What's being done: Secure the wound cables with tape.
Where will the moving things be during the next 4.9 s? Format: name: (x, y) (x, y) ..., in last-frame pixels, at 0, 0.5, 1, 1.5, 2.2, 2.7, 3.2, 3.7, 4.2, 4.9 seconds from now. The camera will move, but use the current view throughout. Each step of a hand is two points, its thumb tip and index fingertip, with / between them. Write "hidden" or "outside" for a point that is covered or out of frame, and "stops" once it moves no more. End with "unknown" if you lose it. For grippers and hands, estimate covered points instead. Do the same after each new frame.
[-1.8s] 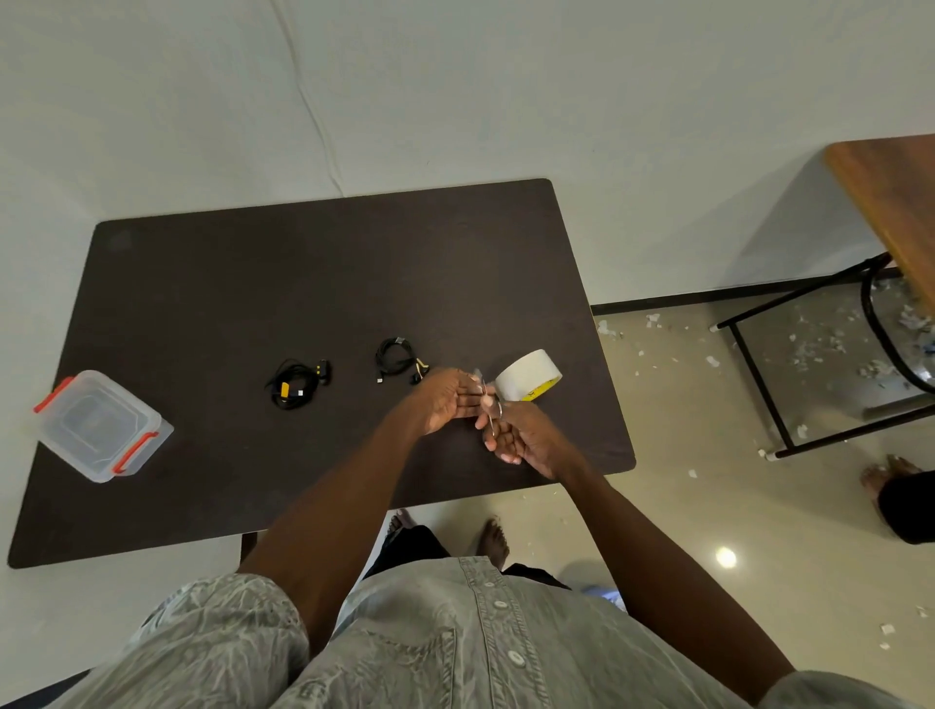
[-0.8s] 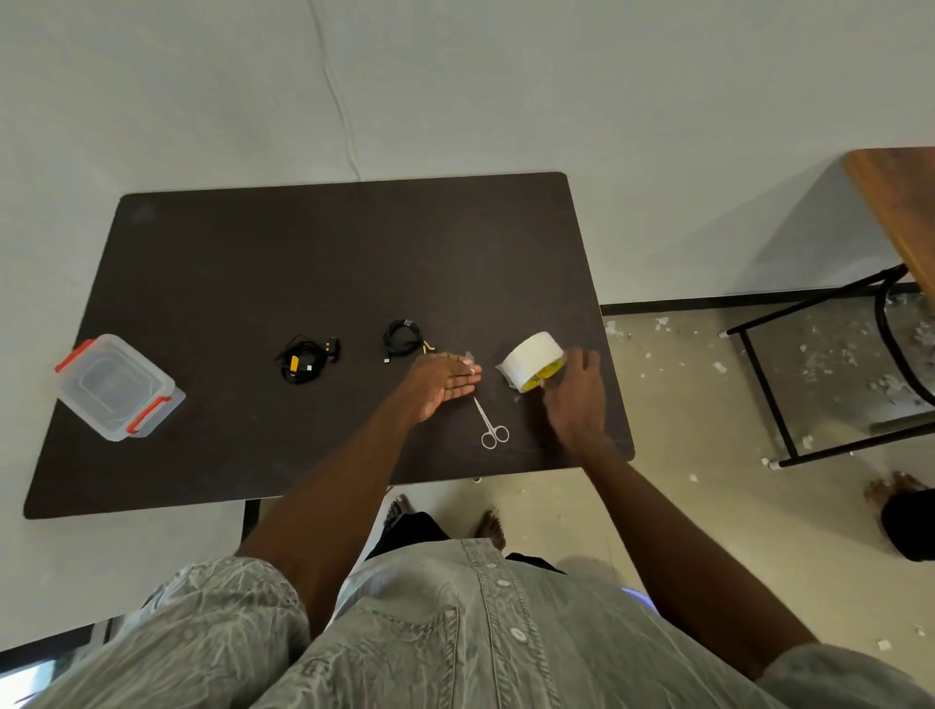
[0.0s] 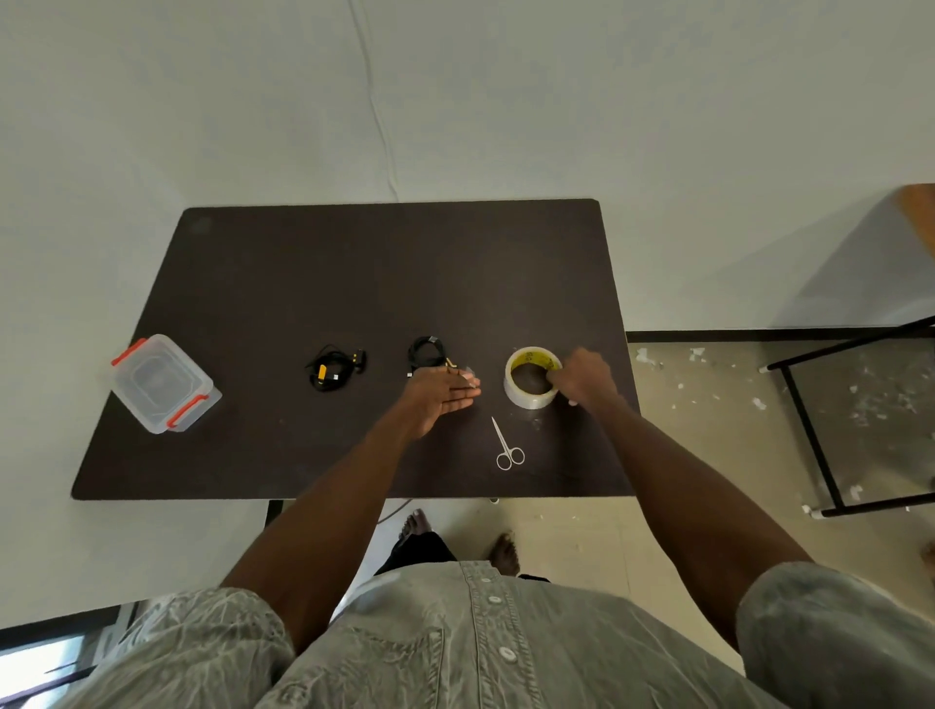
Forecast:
strip of clear tape: (469, 371) (459, 376) (390, 368) (343, 362) (348, 368) (344, 363) (333, 368) (285, 311) (269, 251) (276, 252)
black cable with yellow strap: (333, 368) (333, 368) (333, 368) (333, 368) (330, 367) (330, 367) (308, 368) (281, 321) (273, 271) (273, 263)
left hand: (471, 384)/(474, 380) (455, 380)/(462, 385) (386, 374)/(393, 381) (312, 379)/(314, 377) (321, 365)/(326, 346) (317, 359)/(317, 357) (312, 367)/(317, 354) (279, 307)/(294, 308) (277, 250)/(285, 250) (285, 234)/(285, 236)
right hand: (552, 374)/(562, 382) (458, 358)/(459, 381) (394, 368)/(393, 366) (360, 358)/(363, 347) (360, 366)/(370, 360) (354, 360)/(363, 357) (345, 368)/(354, 363) (300, 313)/(306, 303) (280, 259)/(275, 249) (283, 257)/(281, 247)

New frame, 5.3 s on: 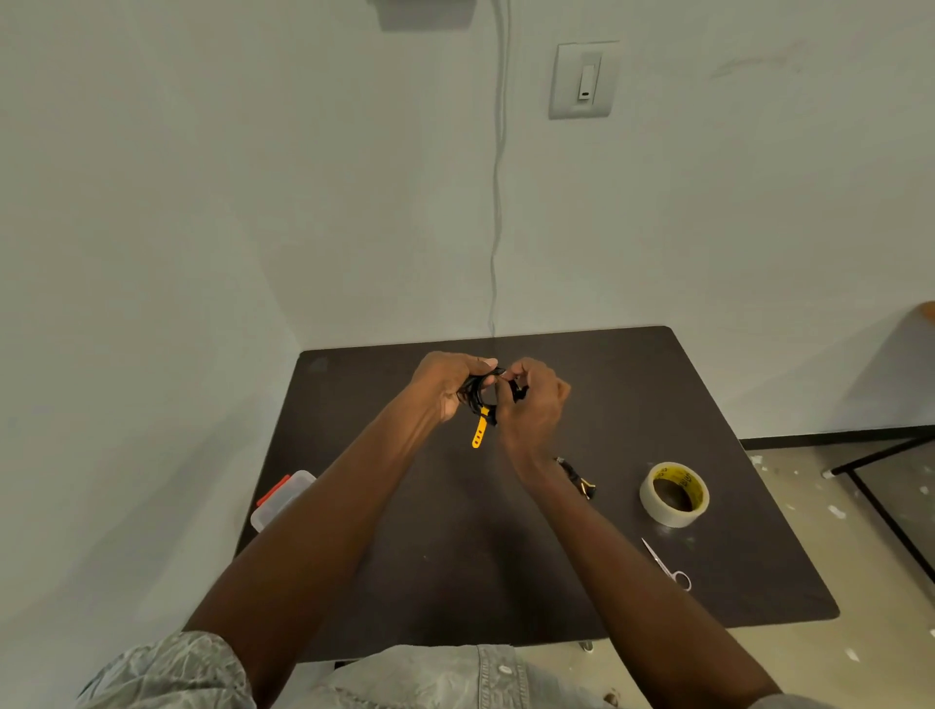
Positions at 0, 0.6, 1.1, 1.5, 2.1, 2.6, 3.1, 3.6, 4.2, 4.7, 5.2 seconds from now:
right hand: (505, 385)/(510, 378) (514, 377)/(536, 368) (504, 377)/(507, 371) (510, 372)/(518, 360) (516, 369)/(526, 347) (508, 373)/(517, 356) (494, 387)/(504, 366) (504, 375)/(516, 360) (498, 378)/(516, 354) (510, 367)/(518, 365) (506, 375)/(509, 353)

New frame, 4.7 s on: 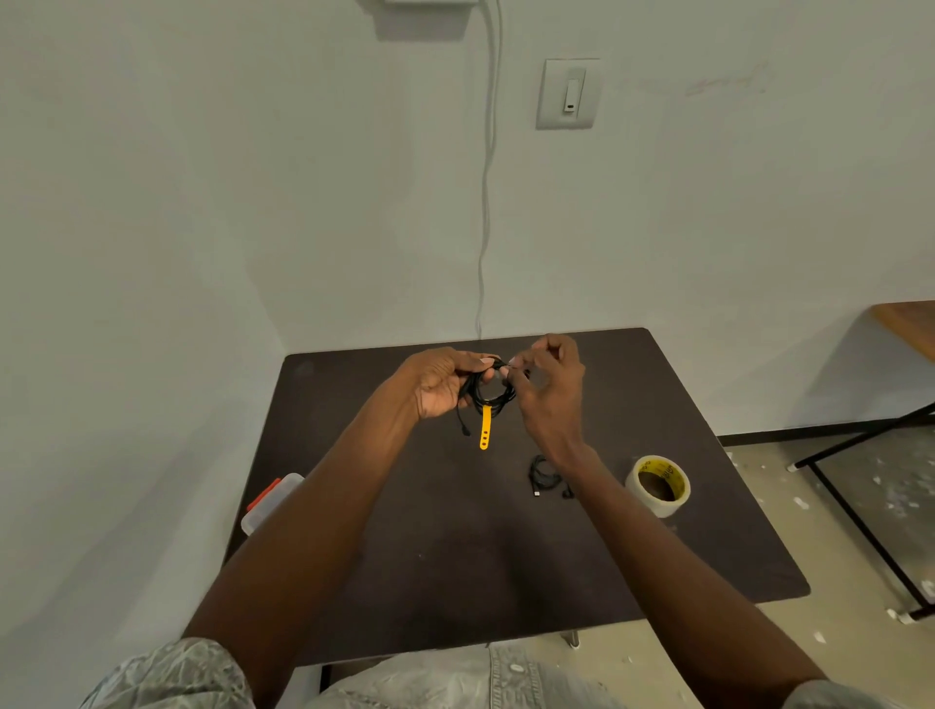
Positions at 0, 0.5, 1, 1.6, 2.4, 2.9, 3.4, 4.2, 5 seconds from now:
left hand: (491, 367)/(499, 362) (489, 370)/(497, 365) (493, 374)/(501, 366) (493, 378)/(497, 372) (500, 389)/(503, 370) (502, 387)/(501, 373) (506, 375)/(508, 355) (493, 361)/(505, 358) (485, 373)/(488, 378)

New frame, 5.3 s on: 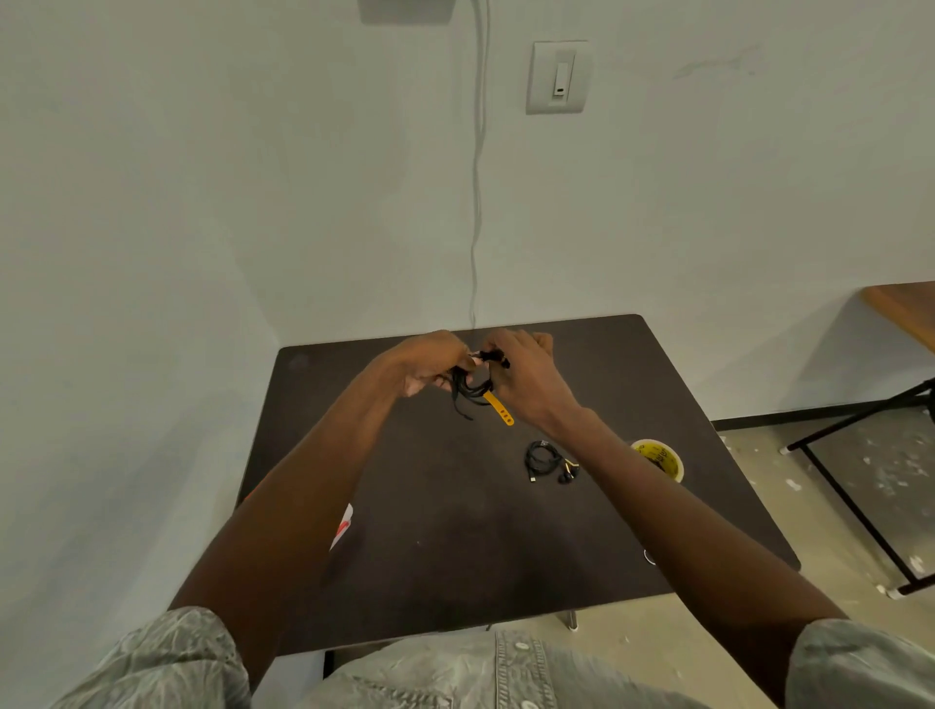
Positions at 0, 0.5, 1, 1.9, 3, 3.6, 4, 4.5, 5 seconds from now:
black cable with yellow strap: (475, 379) (472, 394) (469, 391) (474, 401) (470, 415) (469, 422) (470, 427) (472, 425) (477, 437)
left hand: (475, 369)/(477, 373) (469, 377)/(475, 381) (468, 367)/(478, 378) (470, 378)/(477, 383) (469, 391)/(476, 393) (470, 403)/(474, 404) (470, 410)/(471, 399) (469, 406)/(467, 402) (469, 434)/(463, 416)
right hand: (497, 366)/(489, 357) (478, 381)/(473, 369) (479, 377)/(479, 366) (479, 380)/(492, 369) (498, 373)/(492, 385) (487, 388)/(486, 390) (473, 402)/(478, 396) (476, 404)/(476, 409) (475, 414)/(475, 416)

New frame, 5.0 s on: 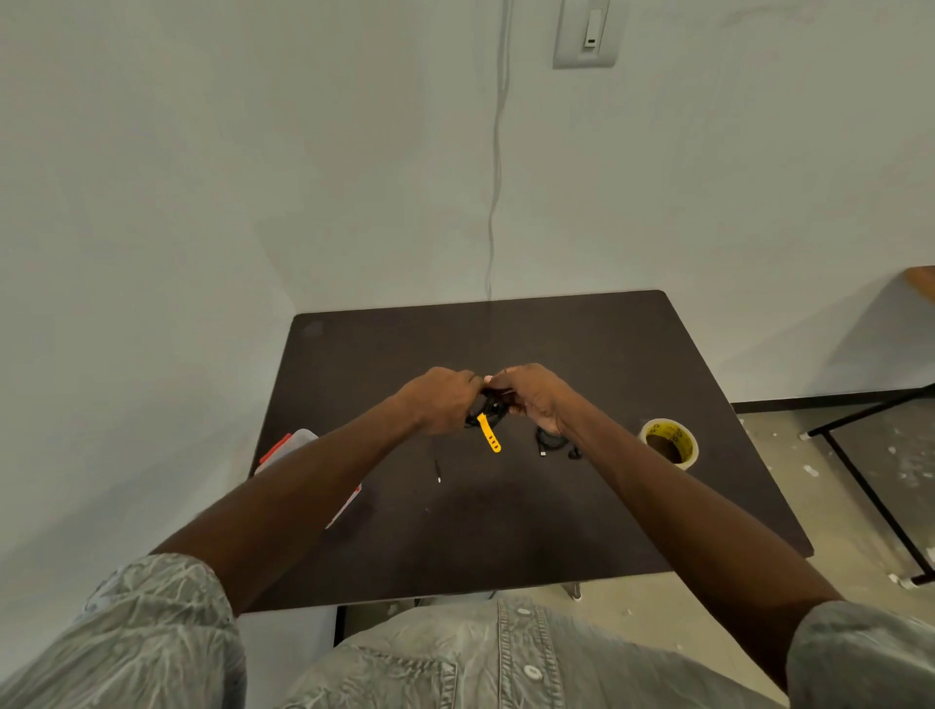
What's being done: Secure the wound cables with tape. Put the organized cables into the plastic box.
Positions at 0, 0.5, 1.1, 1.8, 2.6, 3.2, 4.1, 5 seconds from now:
black cable with yellow strap: (488, 408) (481, 412) (481, 436) (478, 472) (473, 480) stops
clear plastic box with red latches: (295, 460) (295, 460) (295, 460) (295, 460) (295, 460) (322, 461) (468, 389) (489, 392)
clear plastic lid: (294, 455) (294, 455) (294, 455) (294, 455) (294, 455) (319, 457) (468, 390) (484, 390)
left hand: (480, 405)/(475, 386) (468, 393)/(472, 403) (463, 431)/(461, 420) (456, 459)/(451, 474) (444, 358)/(441, 356) (323, 496)/(306, 498) (442, 393)/(431, 405) (476, 423)/(467, 369)
right hand: (487, 384)/(487, 386) (483, 397)/(495, 392) (486, 429)/(497, 423) (491, 448)/(494, 461) (563, 345)/(561, 350) (433, 448)/(434, 451) (510, 398)/(510, 409) (522, 413)/(517, 420)

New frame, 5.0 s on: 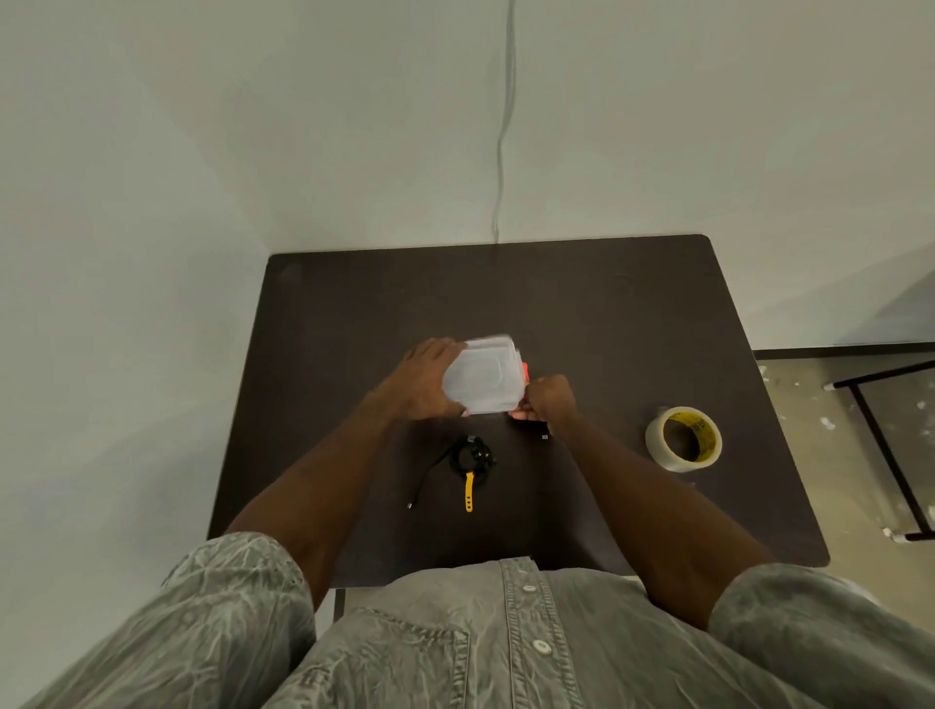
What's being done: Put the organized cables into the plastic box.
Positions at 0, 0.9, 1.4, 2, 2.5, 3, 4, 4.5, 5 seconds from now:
black cable with yellow strap: (470, 459) (473, 455) (479, 453) (456, 350) (455, 375) (460, 377) (455, 389) stops
black cable with thin tie: (538, 428) (556, 417) (554, 399) (498, 357) (495, 385) stops
clear plastic lid: (479, 377) (368, 401) (368, 401) (368, 401) (368, 401) (368, 401) (366, 390) (469, 386) (475, 382)
left hand: (469, 411)/(462, 343) (474, 443)/(456, 443) (462, 448)/(461, 447) (441, 367)/(441, 366) (433, 386)/(429, 391) (448, 394)/(441, 362) (403, 417)/(351, 401) (455, 433)/(447, 368) (443, 384)/(422, 358)
right hand: (524, 391)/(518, 399) (564, 408)/(575, 397) (566, 397)/(568, 398) (500, 366)/(506, 368) (507, 374)/(506, 377) (509, 376)/(506, 357) (538, 394)/(531, 391) (525, 383)/(512, 385) (513, 377)/(522, 385)

